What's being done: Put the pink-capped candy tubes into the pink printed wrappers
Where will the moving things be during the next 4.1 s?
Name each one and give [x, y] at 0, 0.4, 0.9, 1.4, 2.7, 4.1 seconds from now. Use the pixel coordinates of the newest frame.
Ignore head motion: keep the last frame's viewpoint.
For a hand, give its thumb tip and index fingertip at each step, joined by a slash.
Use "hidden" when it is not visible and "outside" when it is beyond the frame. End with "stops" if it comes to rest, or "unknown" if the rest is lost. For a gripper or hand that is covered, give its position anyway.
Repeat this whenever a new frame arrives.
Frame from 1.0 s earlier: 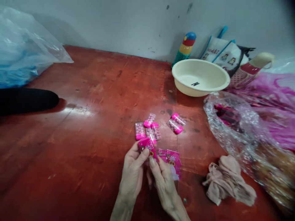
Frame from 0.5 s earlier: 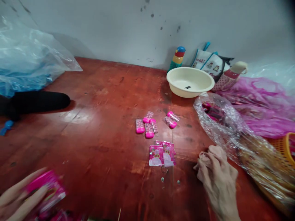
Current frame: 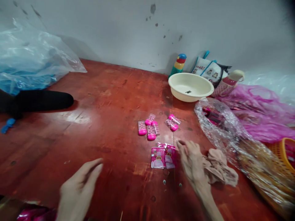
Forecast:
pink-capped candy tube: [156, 128] [157, 128] [169, 136] stops
pink printed wrapper: [158, 158] [158, 158] [158, 158] [158, 158] [160, 157] [159, 151]
left hand: [107, 162]/[108, 159] [152, 123]/[154, 117] [154, 132]/[158, 124] [163, 133]/[165, 128] [163, 150]/[164, 157] [165, 147]/[162, 145]
right hand: [181, 142]/[178, 143] [157, 129]/[158, 130] [159, 152]/[160, 147] [176, 156]/[174, 150] [170, 153]/[168, 152] [169, 155]/[163, 158]

